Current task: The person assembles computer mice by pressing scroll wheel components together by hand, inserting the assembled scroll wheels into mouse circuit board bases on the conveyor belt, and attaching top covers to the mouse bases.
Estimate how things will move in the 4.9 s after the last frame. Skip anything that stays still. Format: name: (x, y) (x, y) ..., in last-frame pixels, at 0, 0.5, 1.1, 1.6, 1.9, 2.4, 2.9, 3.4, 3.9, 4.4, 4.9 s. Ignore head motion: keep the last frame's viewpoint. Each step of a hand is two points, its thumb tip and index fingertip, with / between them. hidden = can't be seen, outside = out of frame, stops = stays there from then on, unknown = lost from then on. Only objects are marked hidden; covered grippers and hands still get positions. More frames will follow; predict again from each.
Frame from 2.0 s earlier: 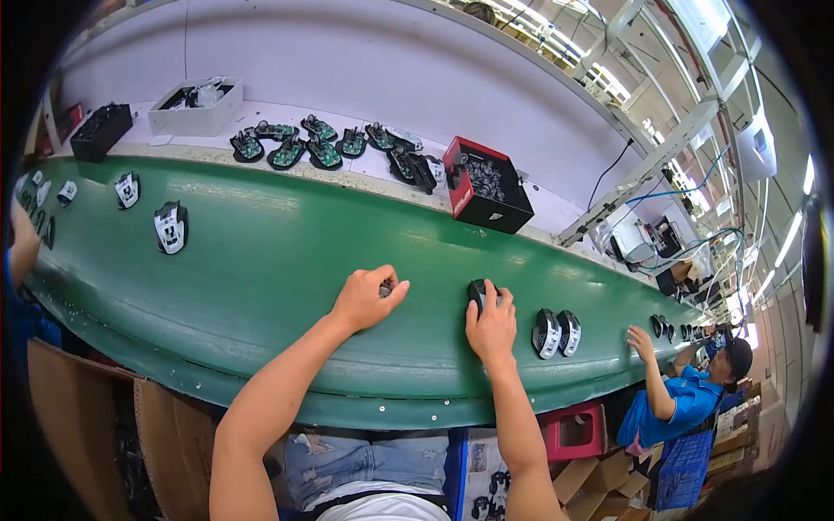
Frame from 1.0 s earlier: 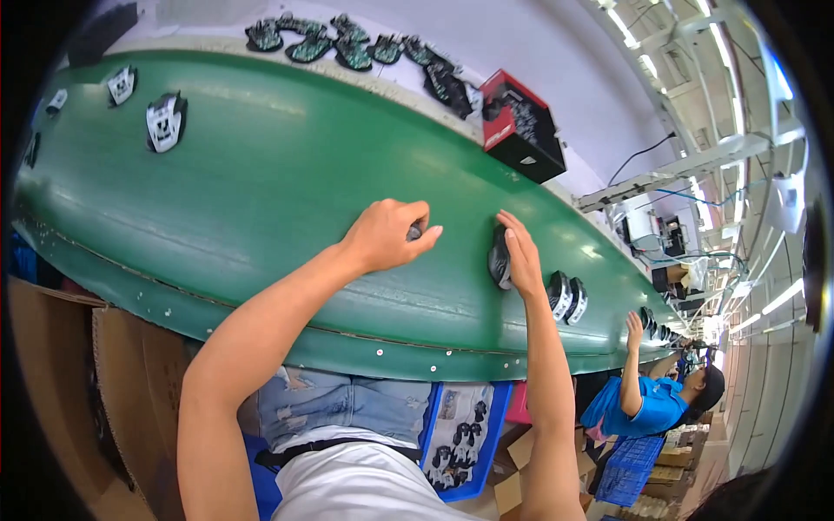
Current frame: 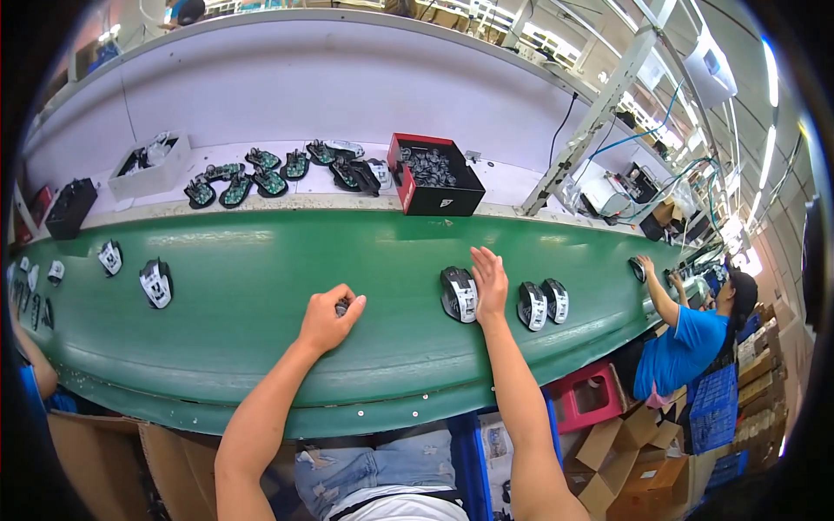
handful of dark scroll wheels: (341, 307) (341, 316) (347, 324) (351, 319) (350, 324) (354, 323) stops
left hand: (362, 300)/(350, 308) (316, 271)/(354, 299) (329, 279)/(366, 291) (339, 279)/(364, 309) (341, 282)/(367, 318) (347, 282)/(372, 317) stops
right hand: (500, 257)/(480, 246) (370, 332)/(374, 291) (357, 323)/(353, 310) (375, 291)/(369, 296) (368, 303)/(361, 301) (368, 304)/(362, 300) (370, 305)/(362, 300) (371, 305)/(363, 300) (372, 306)/(364, 301) (371, 309)/(366, 303) (373, 304)/(371, 304)

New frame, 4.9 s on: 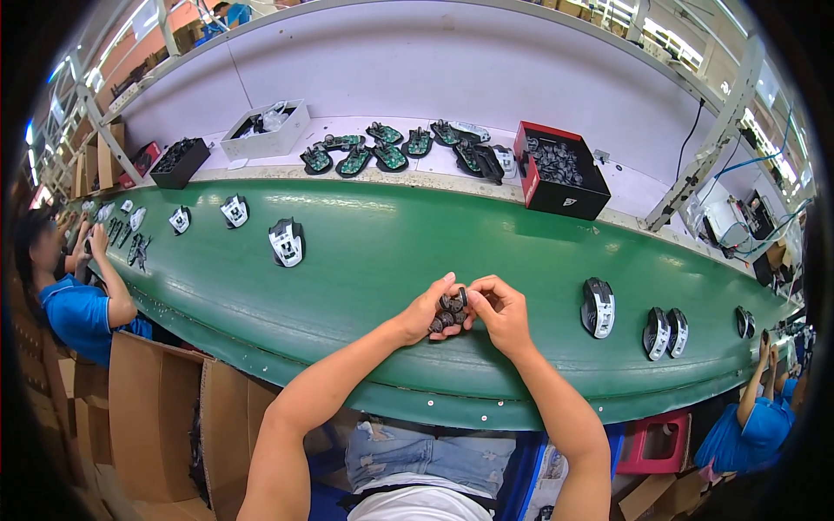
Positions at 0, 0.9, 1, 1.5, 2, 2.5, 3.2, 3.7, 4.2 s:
right hand: (466, 295)/(465, 294) (454, 312)/(456, 295) (457, 310)/(458, 294) (455, 311)/(460, 300) (459, 307)/(466, 295) (456, 311)/(467, 292) (454, 316)/(458, 299) stops

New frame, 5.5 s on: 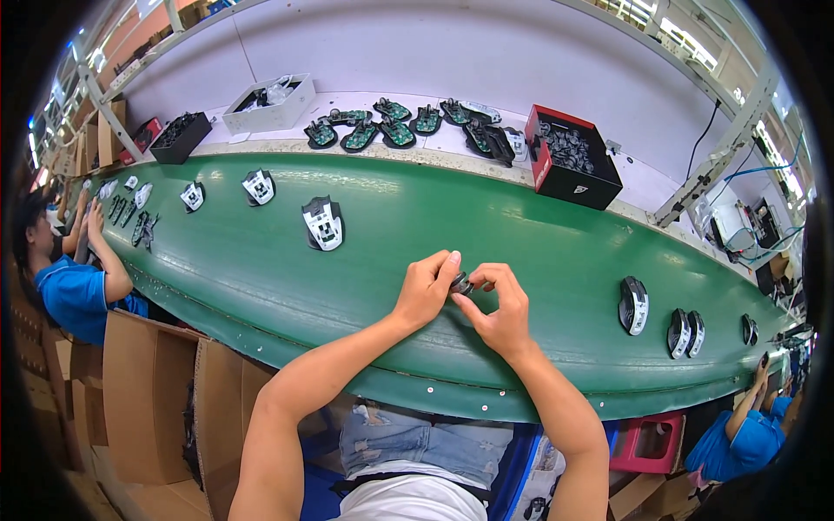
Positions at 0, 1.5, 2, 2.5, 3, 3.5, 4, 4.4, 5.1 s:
handful of dark scroll wheels: hidden (451, 284) (447, 280) (444, 276) (440, 272) (450, 274) (436, 263) (437, 274) (445, 296)
single dark scroll wheel: (461, 284) (471, 269) (473, 272) (474, 273) (469, 270) (469, 270) (469, 270) (489, 281) hidden
left hand: (455, 252)/(447, 278) (456, 253)/(460, 280) (449, 253)/(450, 268) (452, 256)/(453, 268) (455, 259)/(452, 264) (460, 283)/(450, 262) (442, 243)/(449, 257) (450, 248)/(454, 268) (456, 252)/(468, 281)
right hand: (456, 295)/(475, 278) (469, 283)/(489, 247) (473, 286)/(485, 250) (478, 288)/(483, 253) (480, 291)/(481, 255) (478, 291)/(477, 256) (455, 311)/(461, 265) (475, 277)/(475, 270) (458, 304)/(457, 283)

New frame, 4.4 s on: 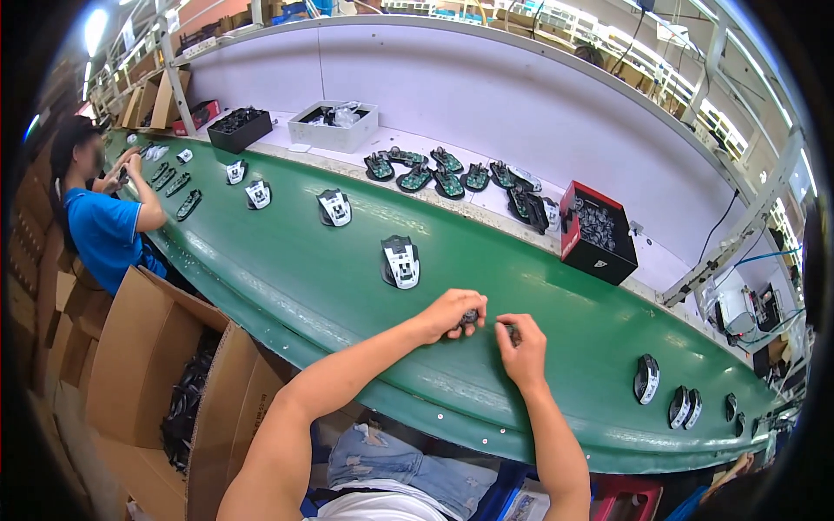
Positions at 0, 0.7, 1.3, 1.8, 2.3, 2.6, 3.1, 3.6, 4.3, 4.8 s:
handful of dark scroll wheels: (467, 318) (473, 337) (473, 333) (484, 341) (485, 343) (479, 348) (477, 348) (483, 347) (473, 341) (472, 343)
left hand: (483, 296)/(482, 315) (489, 301)/(494, 328) (480, 297)/(491, 324) (486, 310)/(499, 327) (490, 343)/(501, 327) (486, 337)/(495, 327) (482, 343)/(491, 334) (491, 339)/(495, 337) (487, 312)/(493, 329) (488, 311)/(495, 335)
right hand: (500, 326)/(501, 320) (484, 347)/(488, 327) (468, 352)/(482, 315) (468, 348)/(486, 323) (472, 345)/(488, 319) (465, 352)/(477, 320) (466, 353)/(473, 325) (476, 344)/(485, 329) (495, 331)/(497, 315) (485, 335)/(500, 319)

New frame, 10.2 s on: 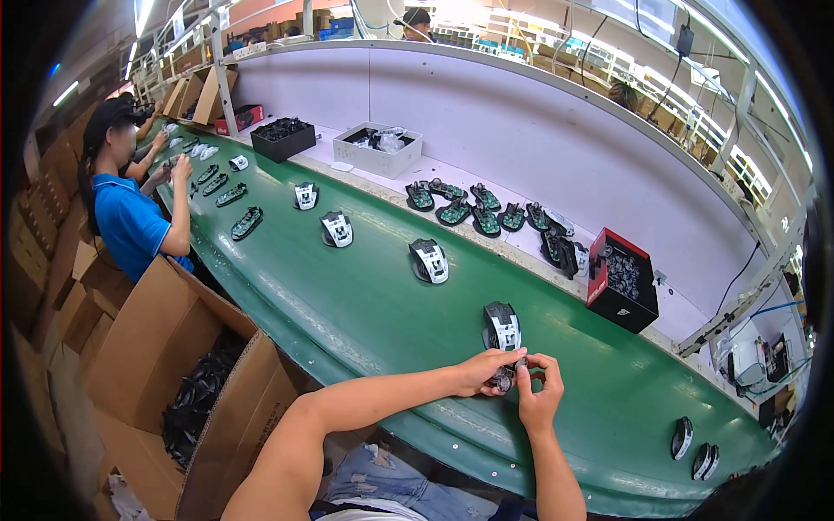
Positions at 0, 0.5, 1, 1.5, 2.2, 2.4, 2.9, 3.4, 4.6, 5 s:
right hand: (521, 368)/(529, 360) (523, 368)/(528, 362) (526, 367)/(526, 360) (526, 368)/(526, 361) (525, 372)/(525, 360) (525, 372)/(525, 359) (524, 371)/(524, 360) (524, 372)/(524, 360) (516, 373)/(523, 359) (501, 383)/(519, 353)

